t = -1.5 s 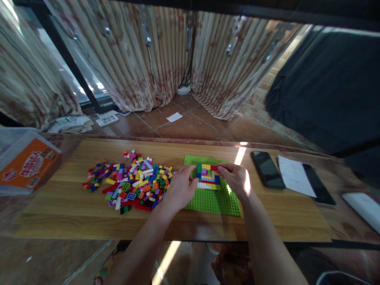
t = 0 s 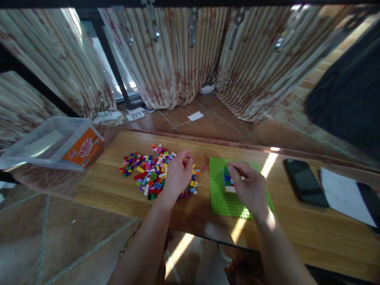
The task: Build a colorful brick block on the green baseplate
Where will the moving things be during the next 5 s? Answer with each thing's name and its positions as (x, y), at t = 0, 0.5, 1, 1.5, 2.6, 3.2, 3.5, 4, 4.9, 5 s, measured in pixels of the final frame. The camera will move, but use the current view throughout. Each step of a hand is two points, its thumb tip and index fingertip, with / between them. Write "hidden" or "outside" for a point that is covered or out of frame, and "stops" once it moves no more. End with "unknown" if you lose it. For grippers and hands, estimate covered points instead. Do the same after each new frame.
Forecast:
small light blue brick: hidden (195, 184) (195, 185) (219, 173) (242, 173) (237, 171) (238, 171) hidden hidden hidden
left hand: (191, 161)/(193, 152) (182, 159)/(183, 153) (182, 161)/(185, 156) (189, 161)/(190, 157) (201, 166)/(204, 161) (199, 166)/(202, 162) (197, 165)/(200, 161) (178, 158)/(181, 152) (176, 158)/(178, 154) (175, 159)/(178, 154)
right hand: (232, 168)/(228, 166) (196, 185)/(192, 184) (198, 187)/(193, 184) (221, 176)/(218, 175) (244, 168)/(244, 163) (236, 169)/(236, 169) (240, 167)/(237, 168) (234, 180)/(238, 168) (193, 190)/(192, 188) (194, 188)/(192, 186)

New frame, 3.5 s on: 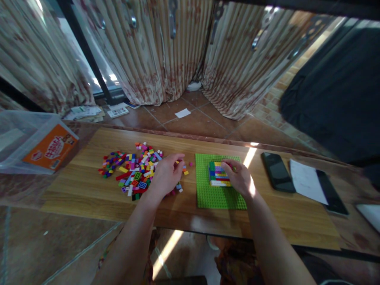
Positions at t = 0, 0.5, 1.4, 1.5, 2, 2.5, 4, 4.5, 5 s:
left hand: (183, 162)/(186, 158) (163, 156)/(166, 150) (161, 157)/(164, 152) (160, 157)/(163, 153) (157, 157)/(160, 153) (157, 157)/(160, 153) (209, 174)/(211, 170) (213, 170)/(213, 164) (209, 174)/(213, 164)
right hand: (223, 163)/(221, 164) (218, 176)/(222, 164) (179, 187)/(178, 185) (180, 186)/(179, 184) (177, 185)/(179, 179) (176, 183)/(176, 172) (217, 172)/(211, 165) (240, 170)/(237, 168) (228, 170)/(226, 168)

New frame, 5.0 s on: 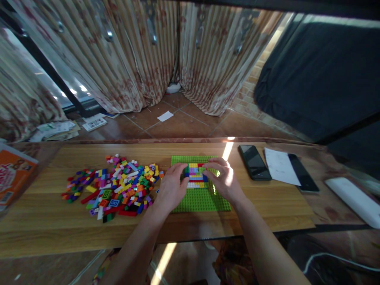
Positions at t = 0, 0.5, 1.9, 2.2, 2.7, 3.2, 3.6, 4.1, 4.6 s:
small pink brick: (169, 171) (169, 171) (169, 171) (169, 171) (166, 172) (197, 165) (213, 167) (208, 169) (206, 169)
left hand: (186, 178)/(189, 166) (186, 178)/(193, 166) (195, 180)/(196, 166) (155, 163)/(155, 154) (141, 167)/(142, 159) (155, 171)/(158, 165) (178, 176)/(181, 170) (182, 177)/(185, 170) (183, 179)/(185, 171)
right hand: (204, 170)/(203, 168) (203, 171)/(203, 166) (208, 161)/(207, 160) (187, 170)/(182, 166) (166, 172)/(164, 172) (195, 161)/(194, 160) (210, 169)/(212, 168) (206, 170)/(207, 170) (204, 169)/(207, 170)

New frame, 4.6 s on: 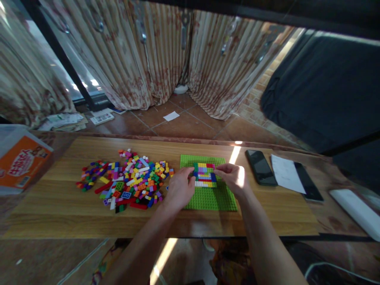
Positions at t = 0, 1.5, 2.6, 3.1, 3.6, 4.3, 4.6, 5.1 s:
long pinkish-white brick: hidden hidden hidden (144, 171) (164, 176) (217, 169) (205, 173) (200, 172)
left hand: (193, 178)/(194, 170) (129, 159)/(131, 155) (137, 173)/(144, 172) (140, 171)/(142, 172) (166, 179)/(168, 178) (187, 171)/(190, 168) (189, 169)/(192, 166) (193, 171)/(194, 167)
right hand: (213, 170)/(215, 171) (164, 189)/(162, 188) (162, 185)/(156, 184) (164, 181)/(159, 181) (170, 178)/(166, 178) (224, 171)/(222, 173) (214, 173)/(211, 174) (207, 173)/(205, 173)

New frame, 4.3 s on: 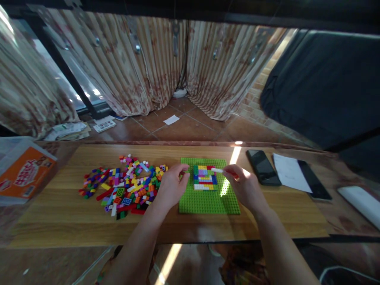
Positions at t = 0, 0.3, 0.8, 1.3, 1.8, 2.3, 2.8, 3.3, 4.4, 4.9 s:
long pinkish-white brick: (217, 170) (206, 175) (201, 175) stops
long lavender-blue brick: (144, 167) (144, 167) (144, 167) (144, 167) (144, 167) (144, 167) (144, 167) (144, 167) (144, 169) (173, 172)
left hand: (187, 174)/(190, 170) (189, 172)/(193, 169) (193, 173)/(195, 170) (193, 173)/(195, 170) (193, 174)/(195, 171) (192, 172)/(194, 173) (197, 173)/(195, 173) (190, 172)/(194, 175) (146, 172)/(142, 166) (172, 179)/(171, 166)
right hand: (224, 173)/(223, 174) (214, 175)/(212, 176) (208, 175)/(205, 175) (208, 170)/(212, 164) (206, 171)/(211, 166) (206, 171)/(210, 166) (210, 168)/(210, 166) (213, 163)/(212, 160) (177, 176)/(173, 176) (180, 176)/(177, 173)

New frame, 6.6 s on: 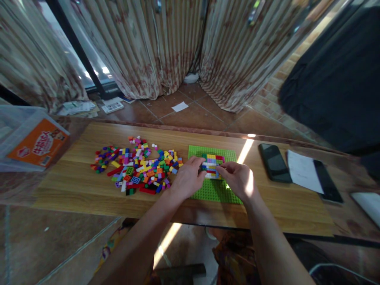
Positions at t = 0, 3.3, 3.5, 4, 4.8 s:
long red brick: (148, 191) hidden (161, 173) (207, 166) (209, 165)
left hand: (203, 171)/(206, 162) (65, 281)/(105, 204) (145, 150)/(144, 140) (198, 165)/(204, 162) (201, 166)/(204, 162)
right hand: (218, 166)/(218, 170) (148, 189)/(149, 189) (162, 176)/(163, 176) (211, 166)/(208, 166) (217, 162)/(220, 162)

